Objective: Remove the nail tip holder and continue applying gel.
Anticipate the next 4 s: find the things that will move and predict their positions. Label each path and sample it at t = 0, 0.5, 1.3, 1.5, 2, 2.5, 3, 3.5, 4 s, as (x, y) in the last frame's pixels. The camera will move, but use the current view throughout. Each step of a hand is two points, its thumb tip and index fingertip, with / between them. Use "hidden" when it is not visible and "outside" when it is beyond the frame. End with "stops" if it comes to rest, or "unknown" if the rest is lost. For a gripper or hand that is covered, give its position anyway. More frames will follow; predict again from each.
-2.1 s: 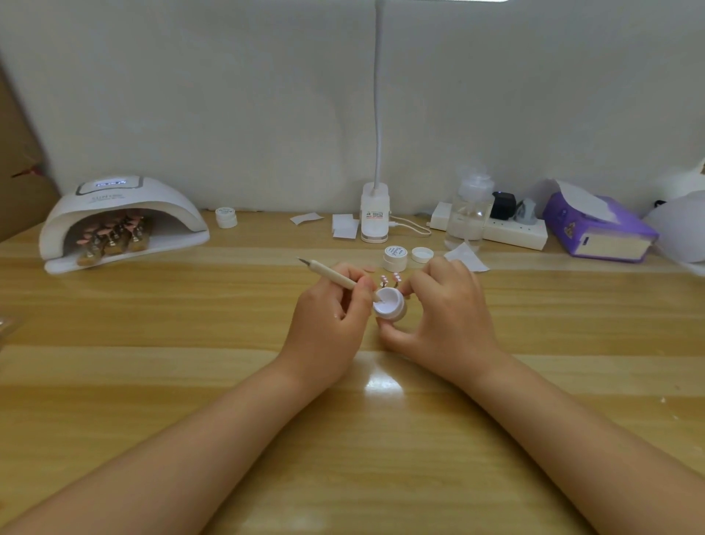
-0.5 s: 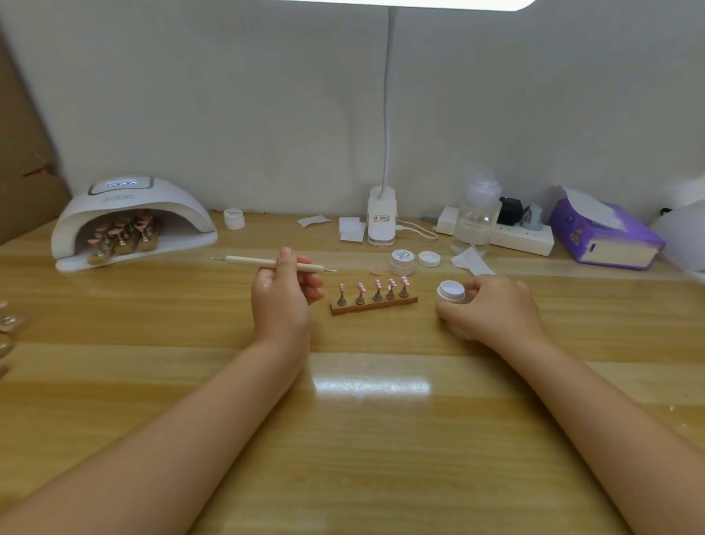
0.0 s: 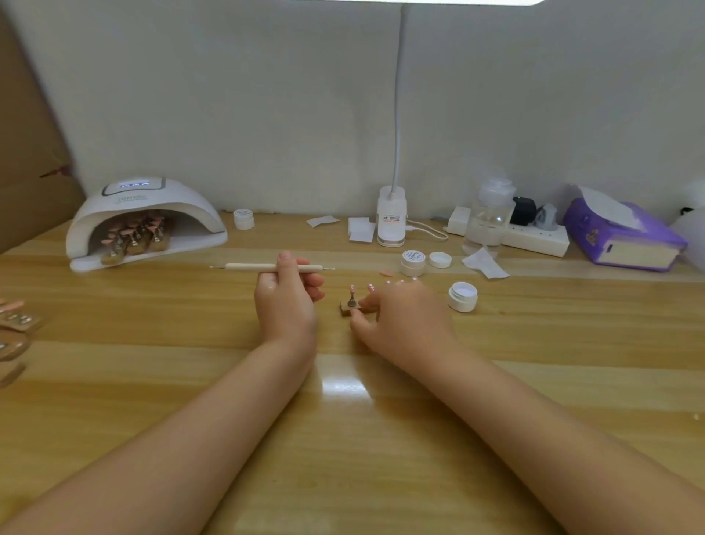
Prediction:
cream dotting tool: (272, 267) (277, 266) (280, 260) (290, 257) (340, 278) stops
small metal stand with pink nail tip: (351, 299) (352, 295) (348, 306) (374, 287) (398, 296) stops
left hand: (278, 253)/(303, 264) (284, 251)/(307, 263) (289, 243)/(313, 256) (301, 240)/(324, 254) (370, 265)/(390, 276) (371, 268)/(389, 282) (371, 267)/(389, 281) stops
right hand: (353, 302)/(359, 304) (352, 291)/(356, 305) (347, 294)/(353, 311) (376, 285)/(375, 293) (398, 306)/(394, 305) stops

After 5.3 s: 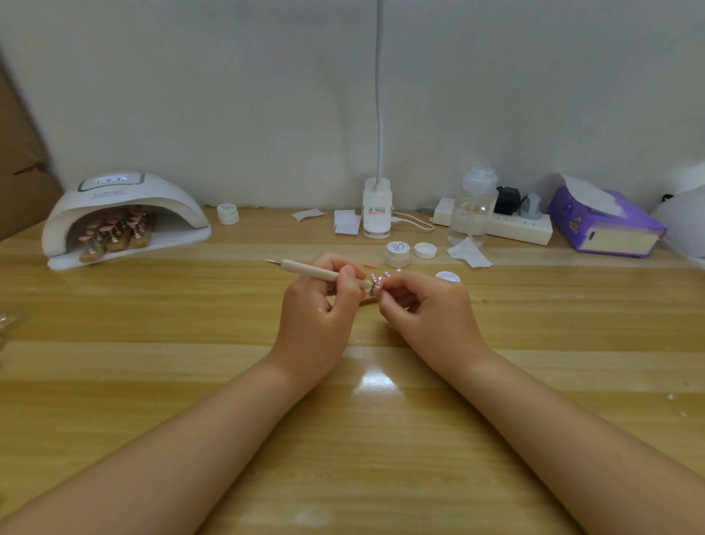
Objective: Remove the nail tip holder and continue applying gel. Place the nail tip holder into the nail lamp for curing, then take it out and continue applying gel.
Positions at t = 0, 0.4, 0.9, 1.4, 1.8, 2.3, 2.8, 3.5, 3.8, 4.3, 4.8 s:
cream dotting tool: (321, 274) (318, 274) (321, 275) (321, 274) (321, 274) (312, 272) (298, 266) (266, 259) stops
small metal stand with pink nail tip: (380, 285) (380, 284) (380, 285) (380, 285) (379, 285) (383, 283) (381, 281) (335, 291) (336, 293) (336, 293) (325, 286)
left hand: (349, 265)/(366, 277) (348, 264)/(364, 275) (350, 267)/(366, 275) (349, 264)/(364, 275) (349, 265)/(364, 277) (339, 259)/(355, 269) (323, 249)/(337, 254) (281, 242)/(298, 245) stops
right hand: (382, 291)/(375, 288) (382, 290)/(375, 287) (382, 291)/(375, 288) (383, 292)/(375, 288) (383, 292)/(375, 288) (382, 289)/(376, 287) (380, 286)/(374, 285) (332, 282)/(338, 300) (351, 285)/(365, 305) (402, 293)/(404, 285) (385, 308)/(397, 301)

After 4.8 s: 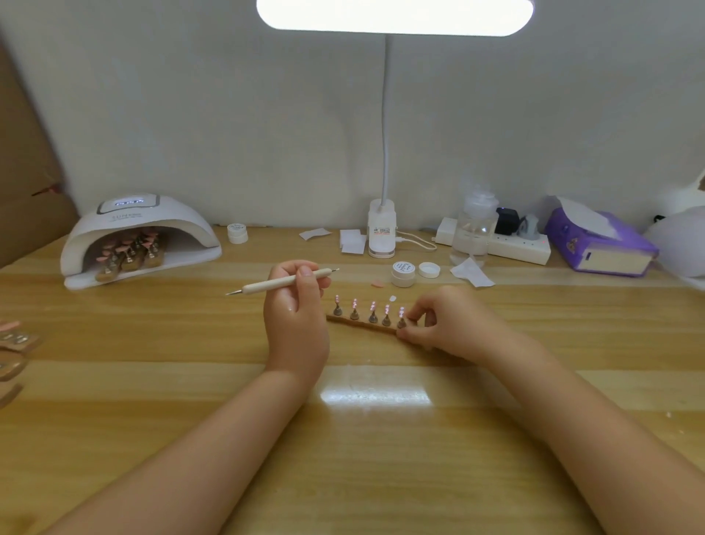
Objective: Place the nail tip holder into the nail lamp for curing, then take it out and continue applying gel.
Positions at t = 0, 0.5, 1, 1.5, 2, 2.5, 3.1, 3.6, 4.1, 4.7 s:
cream dotting tool: (282, 281) (347, 245) (552, 268) (542, 283) (526, 280) (518, 280) stops
brown wooden nail tip holder: (368, 323) (549, 276) outside outside (655, 284) stops
small metal stand with pink nail tip: (337, 308) (524, 249) (569, 254) (608, 258) (640, 261) stops
left hand: (299, 265)/(317, 269) (367, 236)/(392, 250) (570, 263)/(594, 274) (557, 276)/(583, 286) (542, 272)/(564, 280) (532, 268)/(553, 277) stops
right hand: (393, 328)/(405, 321) (568, 301)/(589, 304) outside outside (649, 315)/(674, 321) outside outside outside outside outside

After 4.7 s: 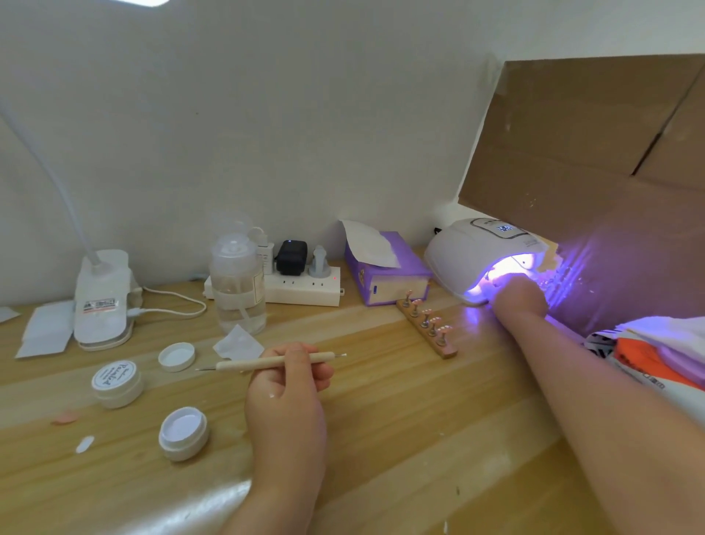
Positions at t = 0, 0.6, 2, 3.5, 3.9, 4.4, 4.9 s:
cream dotting tool: (273, 362) (271, 364) (268, 360) (268, 358) (255, 360) (264, 360) (286, 357)
brown wooden nail tip holder: (427, 328) (427, 328) (427, 329) (496, 284) (487, 282) (487, 282) hidden
wooden nail tip holder with metal stands: (492, 281) (512, 304) (536, 296) hidden hidden hidden hidden
left hand: (289, 341)/(316, 350) (288, 343)/(314, 353) (285, 343)/(313, 351) (283, 340)/(310, 348) (272, 341)/(297, 349) (279, 340)/(307, 350) (310, 339)/(327, 358)
right hand: (488, 282)/(494, 291) (492, 313)/(516, 330) (432, 353)/(464, 362) (493, 290)/(503, 294) (477, 245)/(483, 221) (466, 240)/(485, 230) (463, 262)/(482, 235)

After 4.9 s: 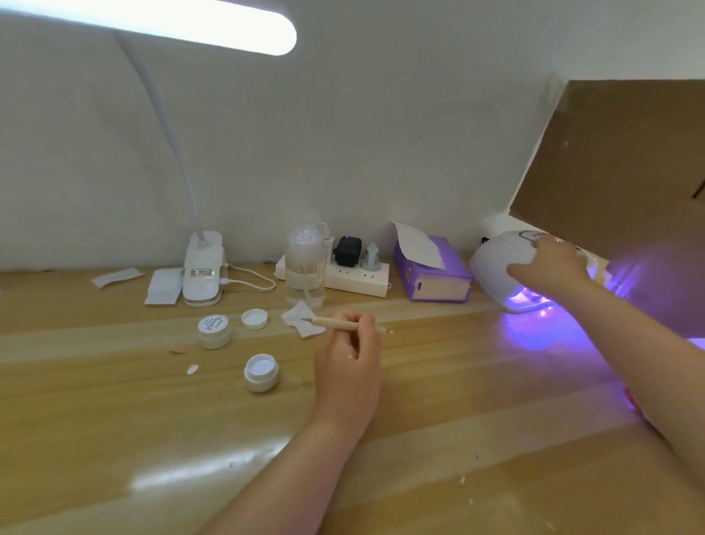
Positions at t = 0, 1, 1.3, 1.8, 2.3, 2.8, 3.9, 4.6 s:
cream dotting tool: (345, 324) (23, 310) outside outside outside (81, 368) (144, 438) (73, 408)
light wooden holder with pink nail tips: hidden outside outside outside outside outside (130, 451) (130, 451)
left hand: (365, 313)/(377, 329) outside outside outside outside outside (142, 439)/(150, 445) (96, 404)/(117, 422)
right hand: (508, 270)/(529, 246) (14, 304)/(13, 317) (3, 363)/(2, 373) outside outside (78, 351)/(82, 364) (143, 397)/(144, 432) (288, 357)/(297, 337)

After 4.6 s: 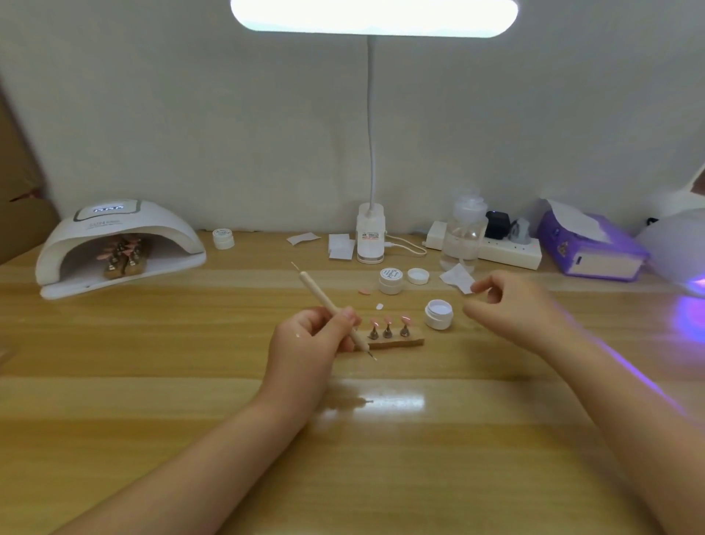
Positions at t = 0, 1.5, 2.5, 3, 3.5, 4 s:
cream dotting tool: (333, 310) (332, 309) (305, 284) (300, 289) (293, 299) (296, 302)
open white gel jar: (438, 314) (377, 335) (376, 335) (378, 329) (457, 296) (452, 312)
left hand: (347, 309)/(357, 325) (358, 311)/(366, 312) (330, 275)/(339, 287) (310, 282)/(328, 285) (309, 293)/(321, 296) (311, 295)/(326, 301)
right hand: (465, 303)/(467, 290) (372, 354)/(395, 334) (371, 354)/(394, 334) (368, 347)/(393, 330) (449, 302)/(462, 291) (444, 318)/(460, 299)

